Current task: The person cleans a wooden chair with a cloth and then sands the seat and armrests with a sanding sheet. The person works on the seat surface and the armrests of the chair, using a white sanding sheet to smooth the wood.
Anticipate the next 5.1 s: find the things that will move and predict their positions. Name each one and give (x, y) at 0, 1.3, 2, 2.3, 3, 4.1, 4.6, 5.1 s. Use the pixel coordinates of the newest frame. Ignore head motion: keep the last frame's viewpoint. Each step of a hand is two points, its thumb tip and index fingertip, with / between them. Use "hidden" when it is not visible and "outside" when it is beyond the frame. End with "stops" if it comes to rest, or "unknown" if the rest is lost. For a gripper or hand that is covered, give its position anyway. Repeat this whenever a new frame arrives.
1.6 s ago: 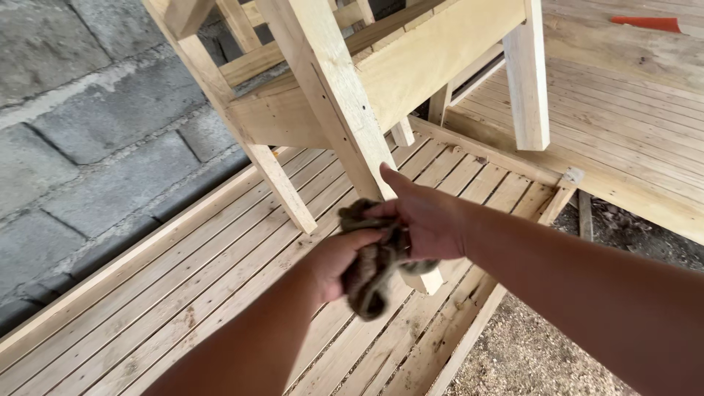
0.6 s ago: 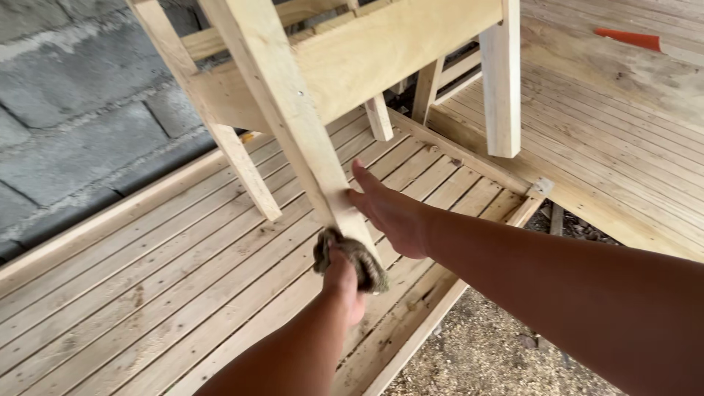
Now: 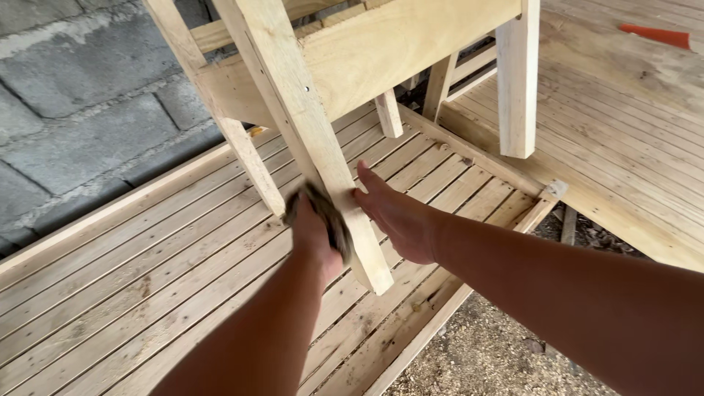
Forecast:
olive-brown cloth: (323, 220) (318, 202) (243, 211) (239, 219) (229, 207) (259, 161) (270, 201) (256, 183)
left hand: (302, 192)/(327, 194) (298, 170)/(317, 182) (211, 185)/(245, 181) (228, 192)/(253, 197) (223, 222)/(225, 209) (255, 175)/(264, 156) (266, 215)/(275, 200) (264, 204)/(271, 189)
right hand: (362, 161)/(353, 189) (331, 138)/(327, 171) (271, 197)/(279, 216) (254, 179)/(251, 198) (248, 202)/(258, 200) (275, 203)/(293, 205) (279, 206)/(298, 210) (283, 208)/(303, 210)

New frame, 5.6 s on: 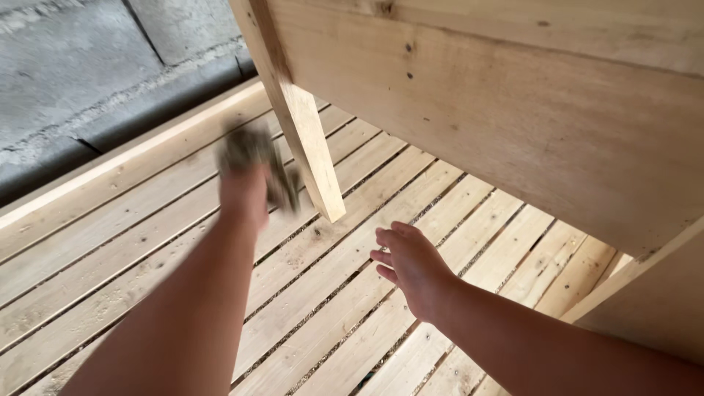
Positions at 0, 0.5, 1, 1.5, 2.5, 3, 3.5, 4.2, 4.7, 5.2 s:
olive-brown cloth: (259, 163) (311, 192) (306, 182) (353, 104) (565, 161) outside outside (638, 135) (503, 92) (494, 57)
left hand: (259, 155)/(259, 160) (324, 202)/(320, 194) (305, 178)/(297, 169) (399, 149)/(386, 98) (642, 243)/(592, 185) outside outside (659, 130)/(624, 131) (529, 120)/(500, 99) (500, 107)/(493, 69)
right hand: (380, 235)/(394, 228) (371, 240)/(386, 230) (371, 236)/(385, 225) (391, 252)/(394, 250) (568, 288)/(564, 309) outside outside outside (620, 167)/(591, 143) (544, 126)/(532, 116)

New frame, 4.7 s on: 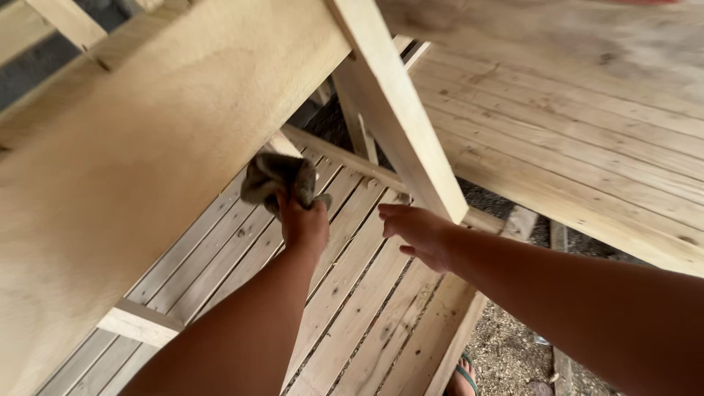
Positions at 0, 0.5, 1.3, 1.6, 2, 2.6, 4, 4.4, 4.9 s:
olive-brown cloth: (280, 181) (286, 138) (277, 118) (276, 124) (304, 166) (297, 151) (325, 178) (346, 164) (377, 53)
left hand: (318, 198)/(290, 184) (316, 178)/(292, 148) (284, 148)/(283, 118) (281, 147)/(273, 113) (316, 190)/(312, 168) (310, 172)/(300, 155) (322, 184)/(316, 174) (328, 153)/(330, 135) (407, 75)/(383, 74)
right hand: (385, 239)/(376, 207) (353, 190)/(357, 173) (346, 178)/(352, 165) (346, 180)/(353, 169) (350, 186)/(359, 174) (355, 190)/(362, 178) (343, 176)/(350, 156) (348, 156)/(343, 131) outside

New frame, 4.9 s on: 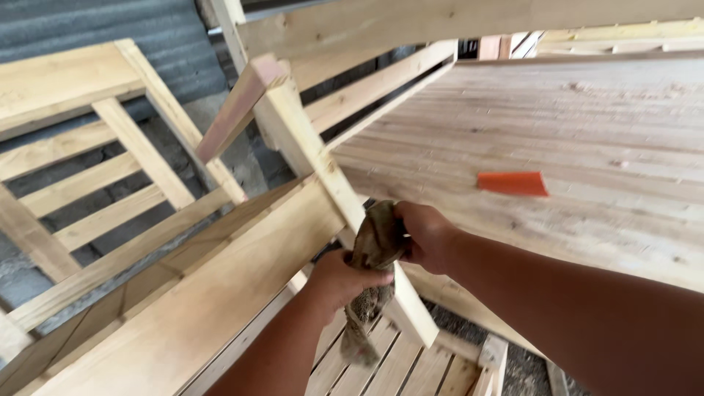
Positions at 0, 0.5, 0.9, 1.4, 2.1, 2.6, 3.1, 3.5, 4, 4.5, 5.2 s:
olive-brown cloth: (372, 270) (491, 223) (553, 177) (595, 177) (589, 189) (575, 173) stops
orange and white sanding sheet: (513, 184) (513, 184) (510, 184) (507, 184) (505, 179) (462, 160) (290, 208) (160, 303) (199, 276) (238, 309) (265, 361)
wooden armchair: (165, 280) (165, 280) (165, 280) (165, 280) (165, 280) (165, 280) (165, 280) (165, 280) (168, 269) (189, 306) (218, 331)
left hand: (387, 277)/(375, 271) (455, 182)/(458, 182) (524, 137)/(525, 153) (496, 195)/(491, 186) (523, 187)/(510, 180) (458, 146)/(463, 133) (254, 159)/(244, 193) (123, 254)/(91, 293) (164, 234)/(159, 272) (231, 282)/(214, 314) (257, 320)/(239, 356)
right hand: (395, 207)/(383, 217) (485, 160)/(473, 189) (546, 149)/(529, 167) (590, 140)/(577, 159) (581, 146)/(611, 141) (495, 162)/(519, 144) (345, 194)/(340, 188) (241, 288)/(226, 219) (270, 273)/(247, 237) (324, 201)/(360, 156) (348, 188)/(378, 175)

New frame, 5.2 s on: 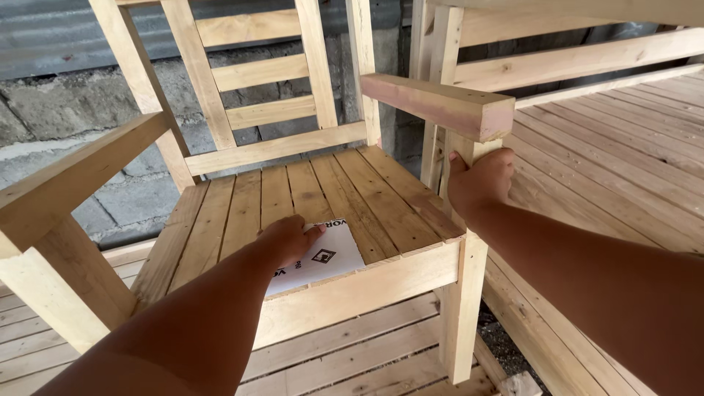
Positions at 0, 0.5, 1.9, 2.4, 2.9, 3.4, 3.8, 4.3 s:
orange and white sanding sheet: (317, 257) (324, 284) (324, 238) (312, 206) (288, 187) (289, 180) (288, 193) (275, 214)
wooden armchair: (303, 220) (304, 233) (319, 249) stops
left hand: (323, 225)/(302, 243) (330, 247)/(308, 259) (357, 246)/(335, 217) (328, 209)/(325, 192) (305, 188)/(298, 173) (305, 181)/(297, 167) (305, 198)/(295, 180) (295, 223)/(283, 203)
right hand: (451, 157)/(491, 158) (464, 190)/(503, 191) (352, 207)/(370, 198) (328, 203)/(333, 199) (299, 187)/(303, 186) (296, 178)/(303, 178) (292, 191)/(300, 188) (278, 214)/(290, 212)

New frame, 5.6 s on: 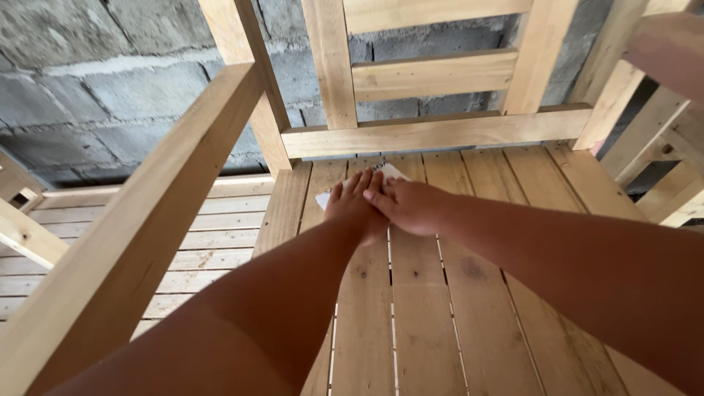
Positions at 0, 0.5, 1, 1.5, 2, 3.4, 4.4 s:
orange and white sanding sheet: (363, 190) (362, 178) (357, 217) (337, 263) (332, 211) (369, 231) (442, 282)
left hand: (390, 198)/(378, 169) (389, 186)/(377, 158) (383, 238)/(366, 198) (366, 293)/(349, 240) (357, 229)/(343, 187) (396, 264)/(382, 211) (461, 314)/(404, 231)
right hand: (369, 194)/(380, 185) (371, 179)/(381, 179) (361, 230)/(372, 227) (334, 283)/(352, 272) (331, 221)/(341, 209) (372, 247)/(381, 240) (501, 278)/(512, 252)

